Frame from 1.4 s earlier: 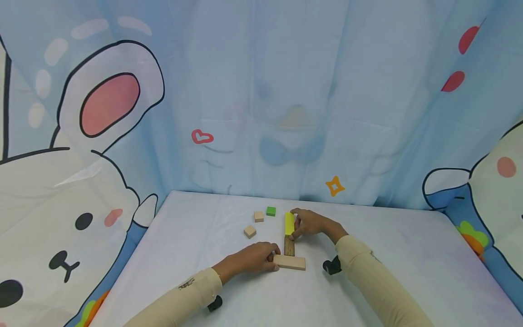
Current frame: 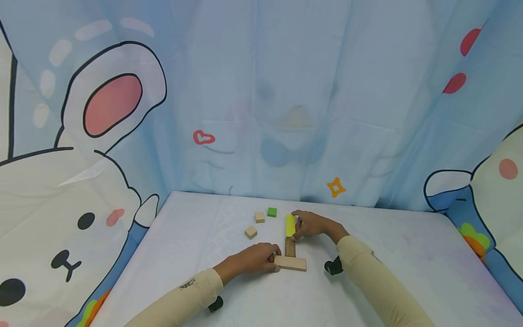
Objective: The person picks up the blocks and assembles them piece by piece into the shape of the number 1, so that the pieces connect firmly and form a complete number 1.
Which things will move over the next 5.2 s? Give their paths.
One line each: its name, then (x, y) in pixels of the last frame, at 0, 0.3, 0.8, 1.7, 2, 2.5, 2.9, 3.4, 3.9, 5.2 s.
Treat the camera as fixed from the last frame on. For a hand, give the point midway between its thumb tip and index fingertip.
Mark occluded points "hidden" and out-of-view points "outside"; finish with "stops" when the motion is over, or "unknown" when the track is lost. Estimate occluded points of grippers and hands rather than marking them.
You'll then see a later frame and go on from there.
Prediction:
right hand: (305, 224) (305, 224) (305, 224) (304, 225) (304, 225) (304, 225) (305, 224) (305, 223) (306, 220) (292, 208)

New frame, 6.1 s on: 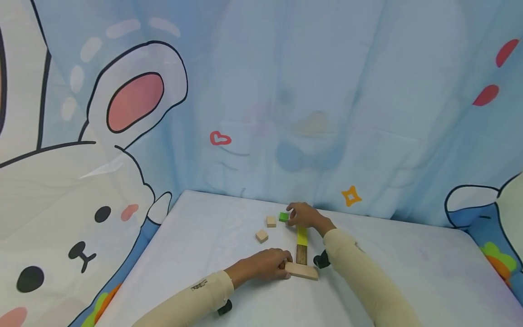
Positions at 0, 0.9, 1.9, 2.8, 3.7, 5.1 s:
small green block: (284, 217) (283, 217) (283, 217) (288, 217) (297, 219) (308, 217)
right hand: (301, 216) (298, 217) (298, 218) (302, 217) (311, 219) (322, 217)

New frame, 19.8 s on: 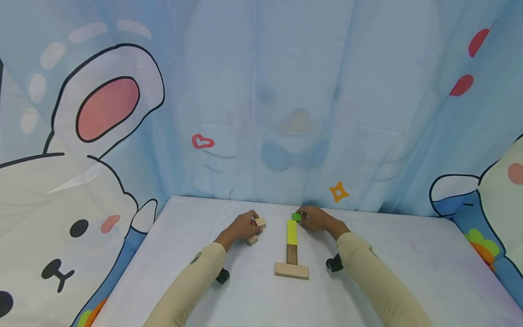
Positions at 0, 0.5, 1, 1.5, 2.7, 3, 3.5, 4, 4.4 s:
small plain wooden block: (260, 223) (260, 223) (263, 220) (267, 219) (276, 218) (279, 217) (282, 215) stops
left hand: (275, 222) (275, 222) (278, 220) (282, 219) (291, 218) (294, 216) (296, 215) stops

